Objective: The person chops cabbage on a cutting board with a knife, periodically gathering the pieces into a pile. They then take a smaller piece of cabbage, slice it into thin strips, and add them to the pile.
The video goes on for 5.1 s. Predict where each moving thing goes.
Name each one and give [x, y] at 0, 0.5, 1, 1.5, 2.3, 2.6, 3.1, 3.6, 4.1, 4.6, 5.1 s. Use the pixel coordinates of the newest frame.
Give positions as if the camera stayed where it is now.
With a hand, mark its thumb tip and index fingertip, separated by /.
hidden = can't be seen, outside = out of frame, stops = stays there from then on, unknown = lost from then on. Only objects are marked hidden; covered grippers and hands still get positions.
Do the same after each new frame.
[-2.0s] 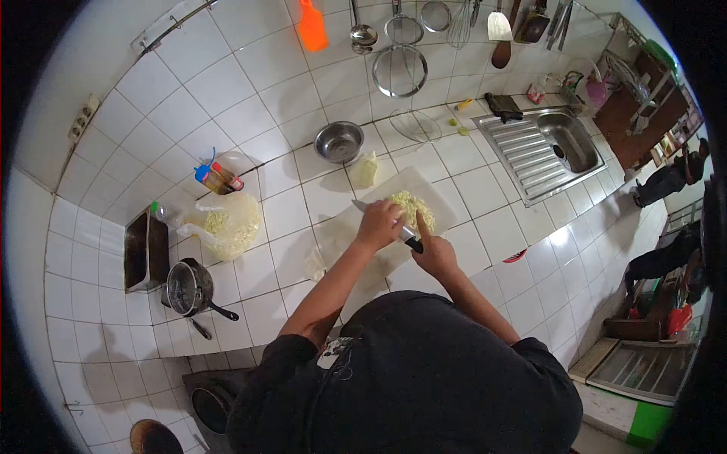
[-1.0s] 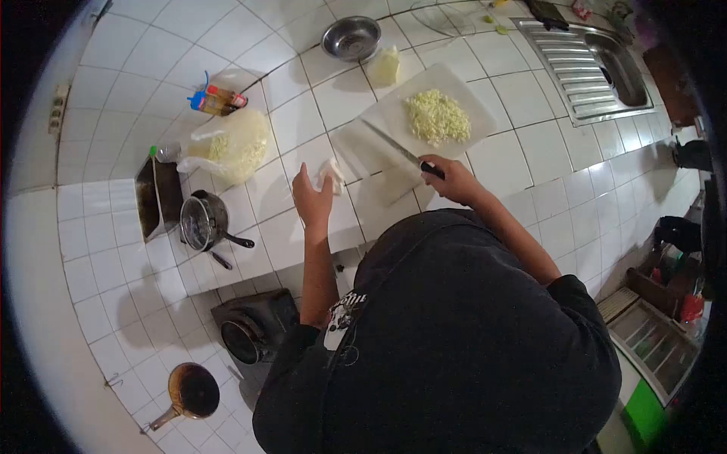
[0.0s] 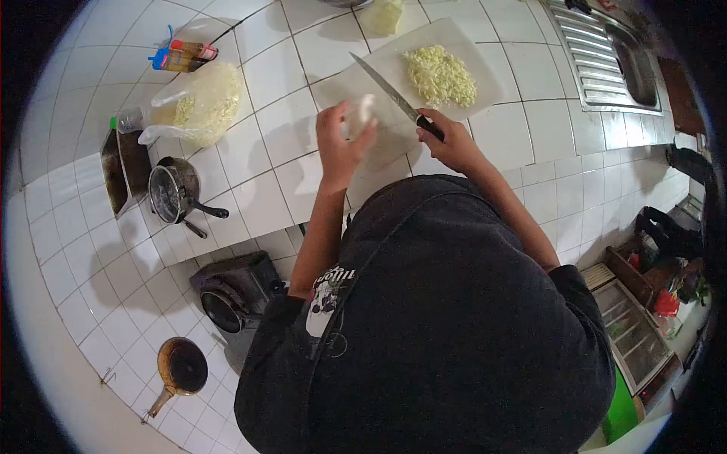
kitchen knife with black handle: [400, 102] [407, 98] [399, 93] [397, 90] [393, 90] [392, 91] [389, 88] [386, 84] [381, 84] [386, 85] [392, 88]
small white cabbage piece: [360, 116] [396, 112] stops
left hand: [362, 113]/[344, 100] [404, 122]/[402, 106] [397, 122]/[397, 106] [398, 121]/[394, 105] [396, 122]/[390, 108] [398, 123]/[392, 109] [398, 121]/[393, 107] [397, 119]/[393, 106] [400, 122]/[394, 108] [394, 117]/[390, 109] [398, 121]/[393, 102]
right hand: [420, 130]/[418, 108] [432, 133]/[419, 98] [423, 128]/[410, 92] [420, 122]/[406, 84] [415, 121]/[399, 82] [416, 121]/[401, 83] [412, 118]/[398, 82] [408, 119]/[396, 83] [400, 121]/[392, 82] [410, 118]/[397, 82] [415, 114]/[402, 80]

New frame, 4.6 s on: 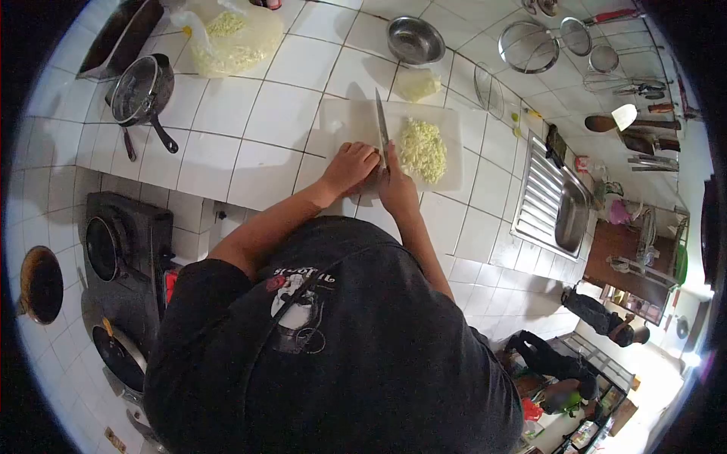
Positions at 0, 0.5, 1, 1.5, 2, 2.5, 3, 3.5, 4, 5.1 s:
right hand: [384, 171]/[395, 138] [393, 170]/[401, 139] [387, 178]/[396, 145] [392, 181]/[399, 140] [394, 175]/[402, 135] [387, 181]/[397, 142] [385, 180]/[395, 143] [392, 185]/[400, 141] [388, 182]/[399, 144] [382, 176]/[395, 137]

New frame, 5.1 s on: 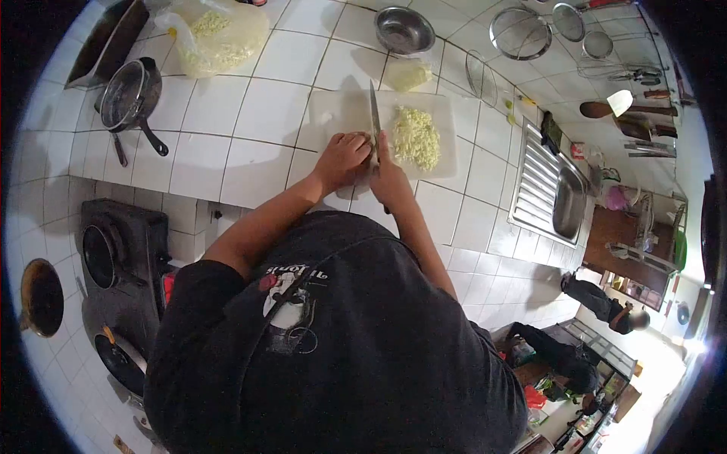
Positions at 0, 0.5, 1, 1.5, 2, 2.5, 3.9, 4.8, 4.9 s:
kitchen knife with black handle: [377, 128] [395, 134] [384, 140] [382, 137] [380, 132] [377, 131] [384, 144] [389, 150] [392, 152]
right hand: [375, 169]/[387, 128] [390, 165]/[403, 132] [387, 174]/[395, 137] [384, 174]/[393, 134] [381, 171]/[390, 133] [377, 169]/[386, 133] [378, 179]/[396, 146] [390, 181]/[400, 146] [392, 183]/[402, 148]

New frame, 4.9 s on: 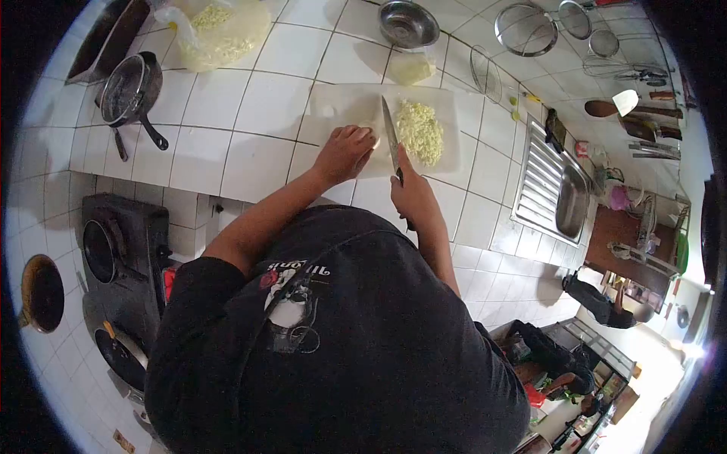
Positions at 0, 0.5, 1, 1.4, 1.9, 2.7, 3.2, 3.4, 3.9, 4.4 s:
kitchen knife with black handle: [394, 146] [388, 137] [389, 140] [383, 128] [389, 138] [383, 130] stops
right hand: [395, 178]/[405, 143] [389, 172]/[400, 136] [391, 175]/[400, 135] [378, 165]/[392, 129] [388, 172]/[401, 134] [383, 166]/[394, 127] [378, 169]/[391, 129] [382, 165]/[393, 127] [382, 174]/[394, 130] [385, 171]/[398, 132]

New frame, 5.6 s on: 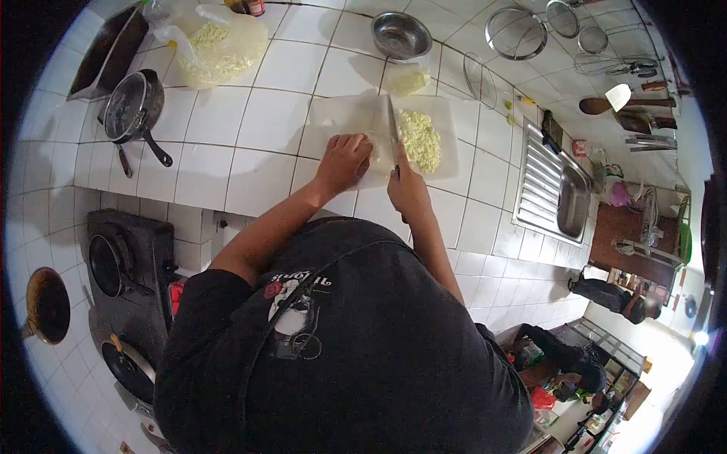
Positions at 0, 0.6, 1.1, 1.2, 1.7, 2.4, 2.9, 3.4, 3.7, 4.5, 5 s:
kitchen knife with black handle: [396, 142] [383, 140] [385, 148] [382, 140] [384, 141] [381, 140] [380, 141] [382, 142] [382, 147] [378, 141] [377, 138]
right hand: [393, 172]/[404, 137] [381, 175]/[394, 139] [386, 187]/[396, 148] [380, 179]/[392, 140] [386, 179]/[394, 142] [385, 176]/[394, 138] [382, 173]/[390, 136] [385, 177]/[394, 137] [386, 177]/[393, 137] [381, 177]/[389, 139] [377, 176]/[388, 137]

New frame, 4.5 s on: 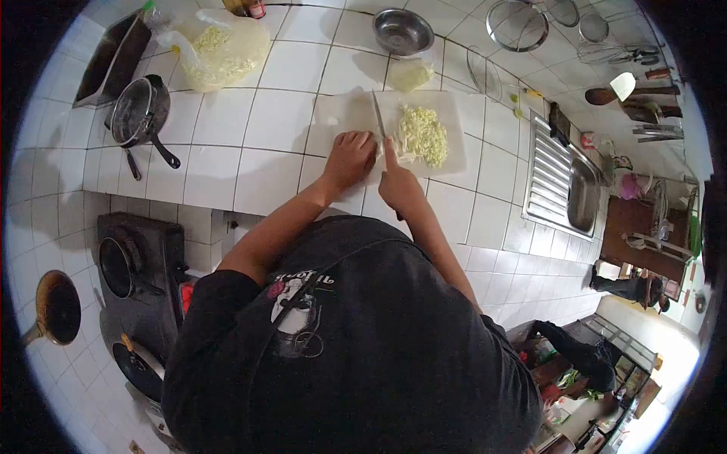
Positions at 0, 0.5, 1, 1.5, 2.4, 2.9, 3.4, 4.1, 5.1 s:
kitchen knife with black handle: [384, 136] [383, 134] [383, 141] [385, 139] [384, 143] [400, 151] [409, 159] [408, 160] [412, 147]
small white cabbage piece: [374, 142] [375, 142] [371, 141] [373, 144] [375, 155] [378, 155] [371, 157] [378, 160] [378, 160]
left hand: [372, 151]/[373, 140] [374, 152]/[375, 142] [370, 153]/[370, 143] [372, 152]/[372, 142] [370, 164]/[369, 157] [371, 164]/[369, 155] [360, 159]/[359, 145] [404, 122]/[403, 101] [389, 114]/[384, 89]
right hand: [388, 172]/[395, 135] [384, 171]/[394, 132] [386, 176]/[393, 136] [389, 174]/[395, 134] [392, 183]/[394, 141] [412, 188]/[412, 152] [429, 193]/[434, 186] [427, 178]/[434, 182] [431, 164]/[441, 166]

